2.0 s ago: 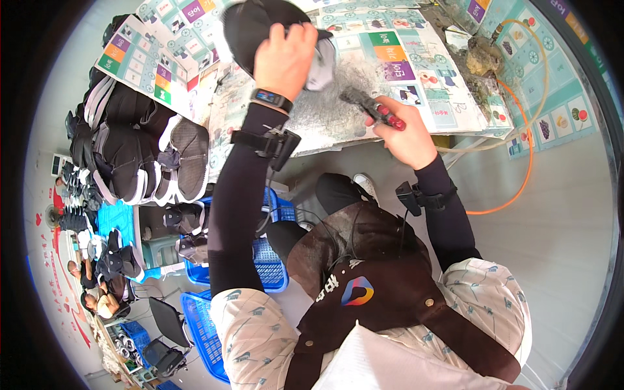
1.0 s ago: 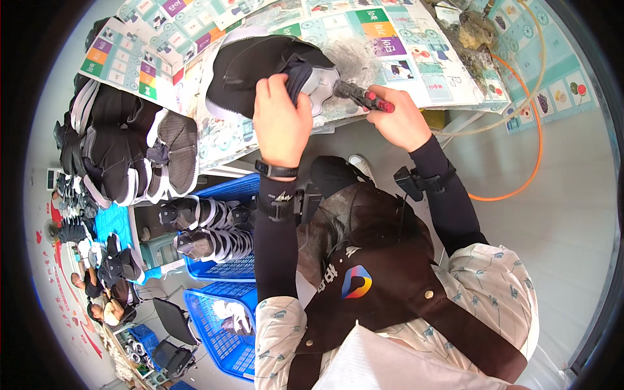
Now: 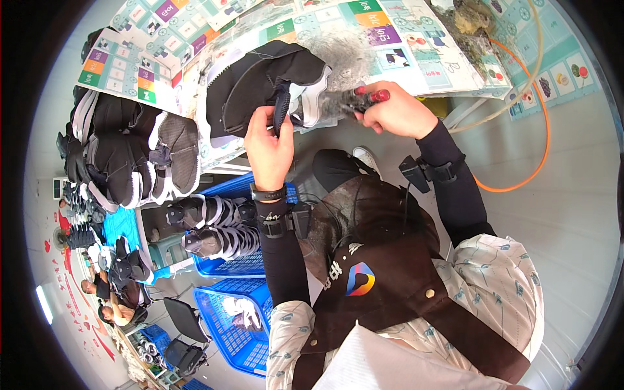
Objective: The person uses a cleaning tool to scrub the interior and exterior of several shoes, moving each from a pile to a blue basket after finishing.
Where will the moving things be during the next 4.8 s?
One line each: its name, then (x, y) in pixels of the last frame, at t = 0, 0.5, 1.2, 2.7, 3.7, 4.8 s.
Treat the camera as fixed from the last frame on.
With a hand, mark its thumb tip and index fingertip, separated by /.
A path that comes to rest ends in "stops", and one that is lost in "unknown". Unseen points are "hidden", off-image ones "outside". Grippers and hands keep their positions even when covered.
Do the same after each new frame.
black and red spray gun with hoses: (357, 100) (373, 70) (393, 59) (366, 73) (365, 96) (364, 113)
black shoe upper with white trim: (263, 87) (249, 86) (237, 123) (271, 72) (268, 72) (252, 66)
left hand: (286, 114)/(278, 111) (247, 100)/(242, 101) (196, 170)/(197, 155) (237, 60)/(243, 65) (231, 63)/(235, 70) (217, 46)/(209, 44)
right hand: (368, 117)/(364, 115) (382, 85)/(377, 76) (279, 91)/(290, 84) (359, 89)/(350, 72) (363, 113)/(359, 107) (363, 130)/(359, 116)

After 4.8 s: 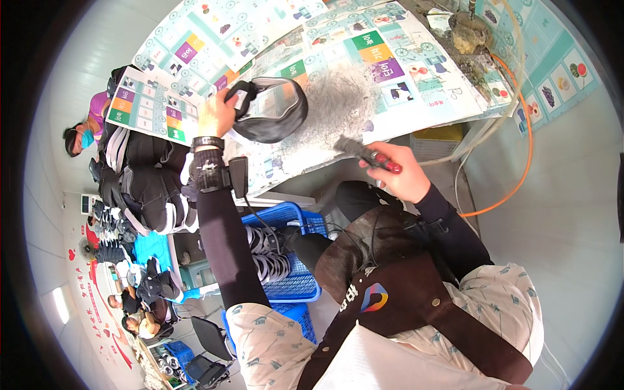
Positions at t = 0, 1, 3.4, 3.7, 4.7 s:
black and red spray gun with hoses: (369, 155) (382, 141) (381, 79) stops
black shoe upper with white trim: (270, 109) (263, 97) (106, 275) hidden hidden
left hand: (236, 92)/(228, 89) (229, 83)/(231, 74) (100, 288)/(96, 275) (271, 262)/(259, 246) (343, 262)/(330, 245)
right hand: (371, 168)/(368, 156) (384, 158)/(379, 143) (370, 163)/(360, 154) (393, 166)/(365, 123) (540, 114)/(544, 121)

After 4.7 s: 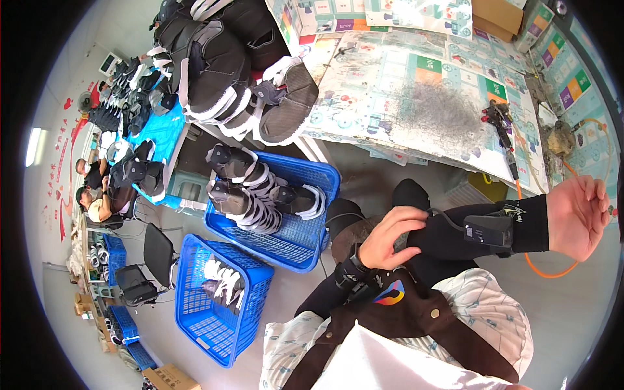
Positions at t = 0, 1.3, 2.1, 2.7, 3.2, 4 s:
black shoe upper with white trim: (288, 103) (291, 96) (365, 187) (361, 236) (366, 239) (348, 200)
left hand: (421, 251)/(419, 229) (342, 93)/(331, 78) (326, 168)/(333, 154) (330, 217)/(328, 213) (331, 210)/(332, 215) (351, 174)/(375, 164)
right hand: (601, 216)/(603, 219) (580, 215)/(582, 211) (401, 154)/(394, 131) (369, 208)/(368, 198) (376, 196)/(378, 196) (404, 154)/(403, 139)

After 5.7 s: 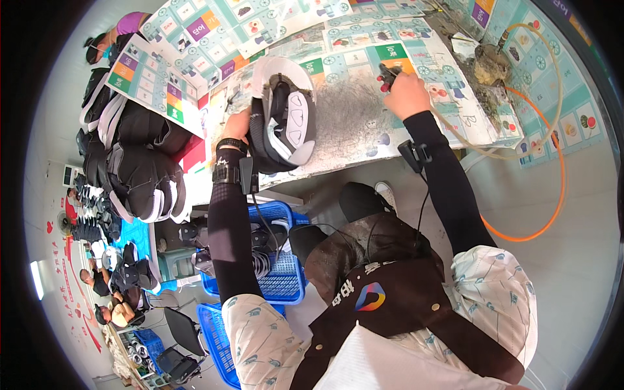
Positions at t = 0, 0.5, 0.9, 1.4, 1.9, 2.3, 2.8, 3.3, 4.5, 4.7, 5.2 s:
black and red spray gun with hoses: (390, 78) (354, 124) (342, 129) (334, 146) (352, 136) (339, 137) (330, 151) (342, 137) (330, 133) (339, 126) (337, 133)
black shoe upper with white trim: (283, 115) (291, 111) (285, 111) (283, 115) (287, 116) (281, 103) (284, 111) (282, 118) (286, 133) (285, 135) (282, 141)
left hand: (253, 116)/(251, 114) (265, 99)/(258, 103) (258, 98)/(250, 108) (253, 100)/(249, 110) (252, 96)/(252, 101) (240, 97)/(246, 93) (245, 95)/(248, 89) (244, 104)/(248, 104) (259, 105)/(252, 111) (258, 107)/(250, 113) (252, 119)/(244, 133)
right hand: (392, 88)/(401, 81) (361, 131)/(360, 121) (349, 133)/(350, 126) (345, 147)/(342, 138) (358, 143)/(360, 135) (351, 140)/(346, 133) (342, 153)/(340, 146) (351, 147)/(348, 137) (343, 133)/(341, 124) (348, 131)/(346, 122) (346, 139)/(342, 126)

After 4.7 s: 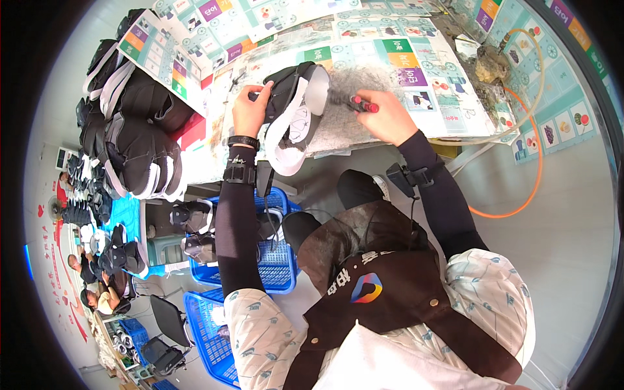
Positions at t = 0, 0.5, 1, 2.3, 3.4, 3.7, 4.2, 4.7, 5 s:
black and red spray gun with hoses: (353, 102) (350, 109) (353, 116) (418, 119) (418, 113) (391, 116) (397, 120) (392, 105) (376, 111)
black shoe upper with white trim: (294, 113) (290, 119) (289, 121) (285, 107) (288, 96) (312, 94) (316, 93) (293, 52) (294, 70)
left hand: (271, 83)/(262, 90) (264, 94)/(254, 108) (263, 97)/(254, 111) (296, 114)/(281, 98) (299, 61)/(285, 55) (340, 62)/(325, 56) (345, 66)/(332, 59) (318, 48)/(322, 44) (323, 74)/(325, 56)
right hand: (359, 110)/(358, 102) (357, 119)/(353, 107) (355, 129)/(351, 113) (414, 136)/(407, 122) (413, 129)/(407, 113) (398, 126)/(392, 115) (405, 132)/(403, 125) (399, 119)/(393, 105) (382, 122)/(382, 115)

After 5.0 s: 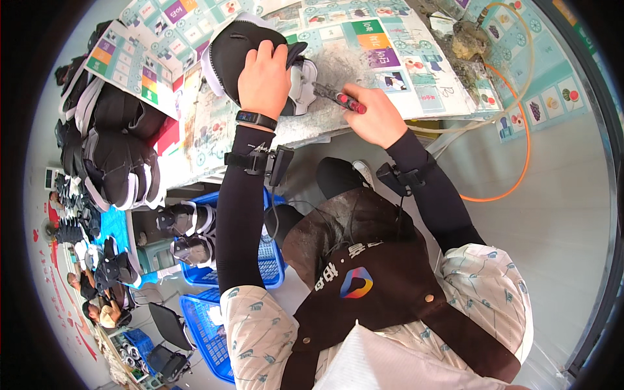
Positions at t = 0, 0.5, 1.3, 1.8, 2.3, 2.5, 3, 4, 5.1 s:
black and red spray gun with hoses: (339, 97) (343, 107) (329, 92) (328, 99) (337, 106) (371, 73) (381, 86) (363, 80) (375, 117)
black shoe upper with white trim: (253, 64) (243, 70) (248, 81) (248, 94) (242, 97) (235, 109) (248, 140) (254, 101) (269, 91)
left hand: (285, 65)/(285, 46) (277, 70)/(273, 49) (273, 96)/(260, 86) (271, 118)/(260, 110) (263, 120)/(253, 112) (202, 142)/(203, 141) (207, 184)/(201, 171) (213, 107)/(212, 104) (238, 76)/(240, 90)
right hand: (349, 109)/(349, 101) (345, 118)/(345, 108) (340, 98)/(332, 87) (335, 111)/(331, 100) (340, 120)/(334, 113) (377, 89)/(379, 71) (293, 110)/(298, 111) (372, 94)/(377, 72) (362, 136)/(357, 127)

